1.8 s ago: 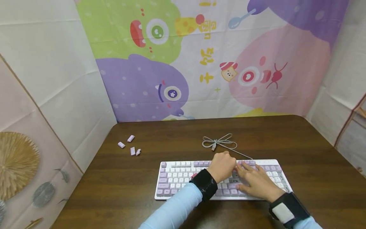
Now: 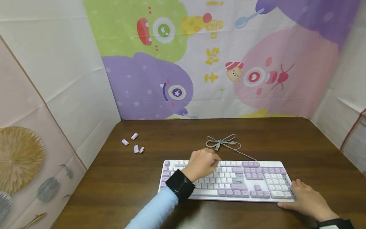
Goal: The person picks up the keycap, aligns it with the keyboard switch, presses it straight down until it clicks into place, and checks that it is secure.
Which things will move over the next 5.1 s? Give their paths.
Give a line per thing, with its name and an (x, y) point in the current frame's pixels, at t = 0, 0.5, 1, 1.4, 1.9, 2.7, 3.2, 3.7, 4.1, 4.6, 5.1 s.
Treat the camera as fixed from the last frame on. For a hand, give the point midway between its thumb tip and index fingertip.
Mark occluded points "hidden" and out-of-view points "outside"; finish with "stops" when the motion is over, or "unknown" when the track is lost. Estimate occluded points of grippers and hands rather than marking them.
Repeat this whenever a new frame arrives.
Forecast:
long lilac keycap: (136, 149) (138, 150) (140, 150) (151, 155) (154, 158) (154, 161) (154, 165) (159, 165) (175, 157) (236, 174) (241, 177)
left hand: (214, 158) (146, 143) (144, 149) (151, 154) (152, 154) (157, 159) (153, 156) (155, 164) (172, 157) (230, 171) (232, 174)
right hand: (279, 189) (279, 191) (279, 190) (279, 190) (279, 190) (279, 190) (279, 191) (279, 190) (279, 190) (279, 189) (241, 186)

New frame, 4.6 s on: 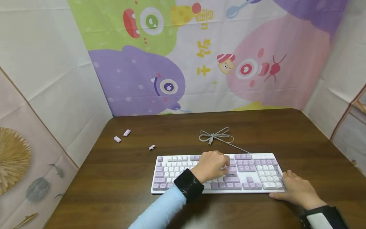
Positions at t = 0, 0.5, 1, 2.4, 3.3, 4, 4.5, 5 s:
right hand: (271, 181) (233, 179) (229, 181) (231, 181) (229, 179) (229, 177) (228, 180) (228, 180)

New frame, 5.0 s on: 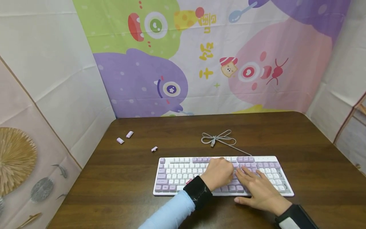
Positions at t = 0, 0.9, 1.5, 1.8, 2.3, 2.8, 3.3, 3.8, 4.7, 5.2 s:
left hand: (225, 170) (226, 177) (224, 176) (225, 176) (228, 175) (225, 171) (225, 178) (226, 180) (221, 186) (174, 153)
right hand: (230, 182) (231, 182) (230, 182) (231, 182) (232, 181) (230, 182) (230, 182) (229, 184) (246, 195) (274, 192)

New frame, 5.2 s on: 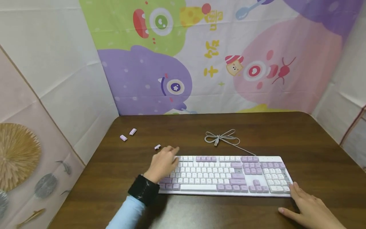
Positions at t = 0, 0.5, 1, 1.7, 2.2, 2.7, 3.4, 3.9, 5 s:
short lilac keycap: (157, 147) hidden hidden (181, 147) (208, 157) (240, 166) (241, 170) hidden hidden
left hand: (177, 151) (159, 145) (168, 147) (181, 144) (205, 153) (233, 165) (233, 167) (231, 171) (230, 176)
right hand: (278, 192) (277, 193) (278, 193) (278, 194) (278, 193) (273, 189) (237, 182) stops

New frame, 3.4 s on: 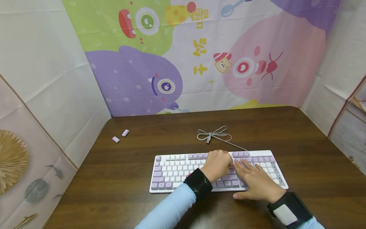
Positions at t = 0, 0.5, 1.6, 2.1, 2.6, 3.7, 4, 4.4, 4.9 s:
long lilac keycap: (125, 133) (125, 133) (125, 133) (125, 133) (125, 133) (125, 133) (126, 133) (126, 133) (136, 133)
left hand: (225, 163) (223, 167) (222, 172) (223, 173) (222, 174) (141, 137) (132, 135) (130, 135) (140, 135)
right hand: (229, 178) (228, 178) (228, 180) (227, 180) (228, 181) (258, 184) stops

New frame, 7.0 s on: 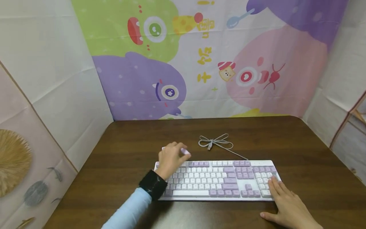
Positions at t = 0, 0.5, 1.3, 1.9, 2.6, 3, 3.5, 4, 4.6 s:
long lilac keycap: (185, 152) (247, 174) (281, 175) (280, 176) (280, 177) (279, 176) hidden hidden hidden
left hand: (186, 150) (243, 171) (265, 179) (266, 174) (270, 178) (270, 177) (269, 179) (269, 182) (265, 178)
right hand: (258, 194) (242, 173) (274, 174) (275, 175) (274, 175) (273, 175) (273, 176) (272, 179) (274, 180)

